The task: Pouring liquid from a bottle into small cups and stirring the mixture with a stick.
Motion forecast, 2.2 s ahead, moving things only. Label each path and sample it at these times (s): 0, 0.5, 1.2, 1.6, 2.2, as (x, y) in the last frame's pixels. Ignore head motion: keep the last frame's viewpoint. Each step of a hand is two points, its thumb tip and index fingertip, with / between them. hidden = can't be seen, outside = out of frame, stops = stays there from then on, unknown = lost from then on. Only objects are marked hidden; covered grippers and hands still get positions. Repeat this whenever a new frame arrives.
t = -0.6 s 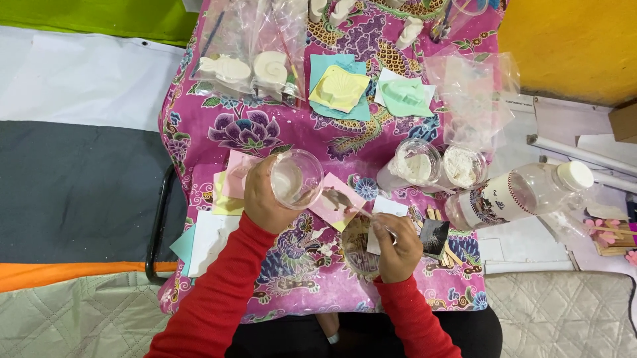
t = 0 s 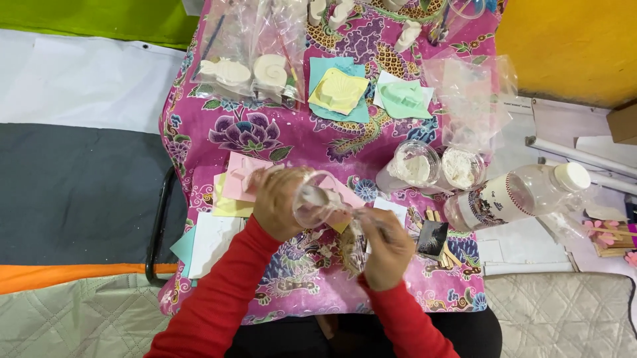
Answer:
clear plastic cup of white mixture: (313, 200) (315, 201) (291, 176) (287, 176) (297, 184)
clear plastic spoon: (342, 207) (339, 206) (369, 198) (355, 207) (364, 202)
left hand: (326, 208)/(306, 177) (329, 211)/(324, 188) (312, 186)/(272, 158) (308, 182)/(263, 157) (317, 193)/(276, 162)
right hand: (361, 218)/(358, 217) (347, 209)/(345, 207) (405, 214)/(405, 211) (376, 217)/(377, 214) (392, 219)/(391, 217)

